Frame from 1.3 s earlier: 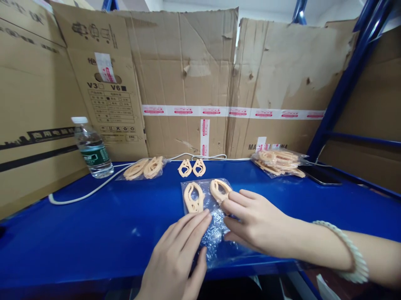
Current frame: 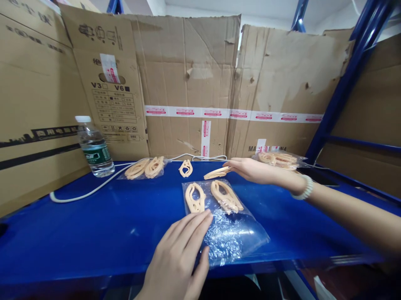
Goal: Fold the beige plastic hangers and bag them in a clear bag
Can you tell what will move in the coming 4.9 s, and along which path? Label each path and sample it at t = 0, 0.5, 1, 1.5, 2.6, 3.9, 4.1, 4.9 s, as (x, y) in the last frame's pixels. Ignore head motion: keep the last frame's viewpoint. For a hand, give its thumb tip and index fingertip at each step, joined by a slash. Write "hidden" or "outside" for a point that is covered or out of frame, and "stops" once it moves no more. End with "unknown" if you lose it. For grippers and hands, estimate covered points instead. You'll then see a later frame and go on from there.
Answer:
beige folding hanger: (217, 173) (249, 253) (199, 201) (195, 198) (194, 200) (194, 200) (194, 200) (195, 224)
beige folding hanger: (185, 168) (185, 168) (185, 168) (185, 168) (191, 174) (217, 197) (217, 197) (223, 224)
clear plastic bag: (222, 222) (222, 222) (216, 218) (212, 217) (220, 222) (220, 222) (220, 222) (218, 229)
left hand: (200, 244)/(216, 216) (205, 245)/(213, 214) (198, 245)/(210, 214) (199, 246)/(209, 214) (199, 246)/(211, 214) (184, 248)/(203, 236) (176, 250)/(198, 245) (176, 248)/(186, 241)
right hand: (231, 169)/(225, 170) (275, 271)/(281, 275) (206, 239)/(204, 229) (209, 232)/(210, 229) (203, 175)/(197, 175) (267, 216)/(243, 212) (276, 225)/(251, 226) (259, 233)/(255, 219)

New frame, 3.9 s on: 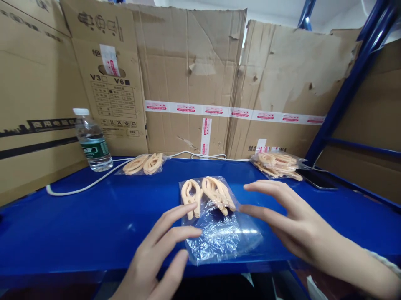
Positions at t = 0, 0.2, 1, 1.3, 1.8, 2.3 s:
beige folding hanger: (191, 198) (191, 198) (191, 221) (190, 222) (191, 226) hidden
beige folding hanger: (214, 195) (214, 195) (220, 222) (218, 222) (218, 222) hidden
clear plastic bag: (217, 220) (217, 220) (215, 227) (213, 228) (211, 231) (264, 195)
left hand: (179, 244)/(199, 233) (171, 246)/(194, 242) (171, 244)/(181, 238) (171, 249)/(181, 247) (171, 261)/(182, 266) (230, 189)/(229, 196)
right hand: (264, 215)/(240, 210) (272, 224)/(248, 225) (255, 232)/(251, 218) (257, 240)/(245, 238) (254, 262)/(245, 248) (307, 185)/(301, 194)

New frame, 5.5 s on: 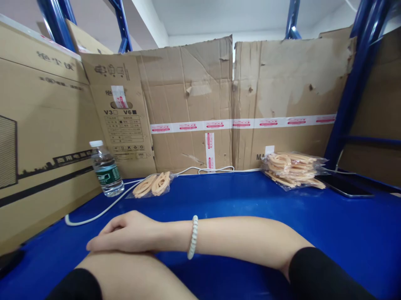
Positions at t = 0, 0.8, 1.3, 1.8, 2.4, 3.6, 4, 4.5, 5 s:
clear plastic bag: (152, 185) (159, 181) (180, 203) (207, 213) (211, 199) (205, 204) (212, 198) (215, 197) (222, 190)
right hand: (84, 259)/(102, 251) (164, 181)/(158, 175) (205, 204)/(196, 185) (222, 209)/(221, 196) (225, 185)/(232, 197) (243, 204)/(227, 205) (249, 195)/(244, 200) (236, 200)/(231, 194) (234, 197)/(221, 183)

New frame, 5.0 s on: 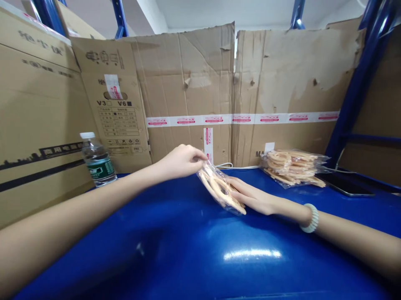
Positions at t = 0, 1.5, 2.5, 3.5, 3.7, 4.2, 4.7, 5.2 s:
clear plastic bag: (219, 187) (169, 180) (158, 182) stops
beige folding hanger: hidden (254, 214) (240, 205) (223, 182) (224, 181) (221, 192) (214, 202) (205, 207)
beige folding hanger: hidden (239, 194) (223, 188) (213, 180) stops
beige folding hanger: hidden (204, 204) (220, 175) (210, 173) stops
beige folding hanger: hidden (193, 188) (206, 171) hidden hidden hidden hidden hidden
beige folding hanger: hidden (204, 180) (217, 165) hidden hidden hidden hidden hidden
beige hooked hanger end piece: hidden hidden hidden hidden hidden hidden (235, 184) (233, 175)
beige curved hanger arm piece: hidden hidden hidden hidden hidden hidden (221, 210) (213, 219)
left hand: (201, 162)/(209, 162) (159, 183)/(166, 176) (223, 172)/(227, 166) (203, 212)/(214, 206) (203, 211)/(213, 205) (200, 197)/(199, 183) (208, 199)/(206, 203) (202, 192)/(193, 208)
right hand: (231, 194)/(218, 179) (239, 192)/(233, 177) (240, 213)/(221, 194) (227, 186)/(230, 180) (230, 186)/(231, 179) (227, 190)/(227, 184) (223, 196)/(227, 193) (227, 193)/(233, 195)

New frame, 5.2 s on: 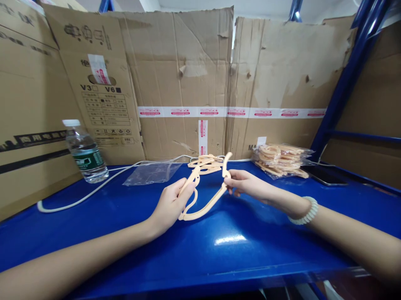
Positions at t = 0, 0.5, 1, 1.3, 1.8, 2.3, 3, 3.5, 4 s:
beige folding hanger: (199, 195) (202, 198) (210, 203) (211, 210) (198, 229) (198, 227) (194, 200) (200, 202) (204, 203)
beige hooked hanger end piece: (226, 166) (233, 175) (240, 179) (244, 198) (242, 206) (241, 214) (243, 175) (242, 186) (242, 186)
beige curved hanger arm piece: (207, 207) (205, 207) hidden hidden hidden hidden (201, 201) (208, 203) (224, 188)
left hand: (196, 182)/(188, 197) (203, 192)/(195, 204) (211, 207)/(209, 207) (214, 216)/(208, 213) (216, 207)/(218, 212) (214, 205)/(209, 214) (193, 177)/(203, 181) (203, 189)/(203, 174) (211, 196)/(196, 170)
right hand: (220, 183)/(226, 185) (221, 195)/(220, 191) (225, 200)/(224, 194) (226, 201)/(221, 204) (226, 207)/(218, 209) (226, 207)/(221, 210) (245, 180)/(239, 163) (229, 195)/(221, 178) (216, 222)/(219, 213)

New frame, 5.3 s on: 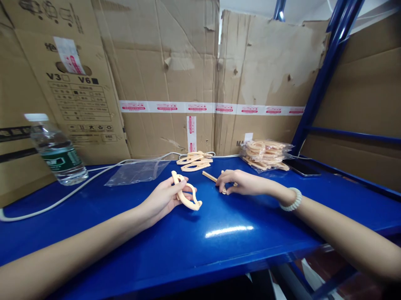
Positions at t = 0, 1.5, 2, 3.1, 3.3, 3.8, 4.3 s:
beige folding hanger: (185, 193) (191, 190) (193, 188) (195, 205) (192, 207) (176, 215) (179, 202)
beige hooked hanger end piece: (177, 178) (187, 175) (192, 175) (226, 211) (224, 211) (219, 178) (233, 176)
left hand: (187, 181)/(189, 180) (193, 188)/(190, 178) (195, 192)/(196, 186) (192, 203)/(191, 204) (192, 204)/(190, 207) (194, 192)/(189, 201) (181, 179)/(184, 181)
right hand: (225, 191)/(221, 193) (209, 213)/(197, 208) (212, 202)/(196, 183) (205, 202)/(208, 213) (205, 205)/(213, 215) (219, 180)/(219, 187) (236, 175)/(230, 180)

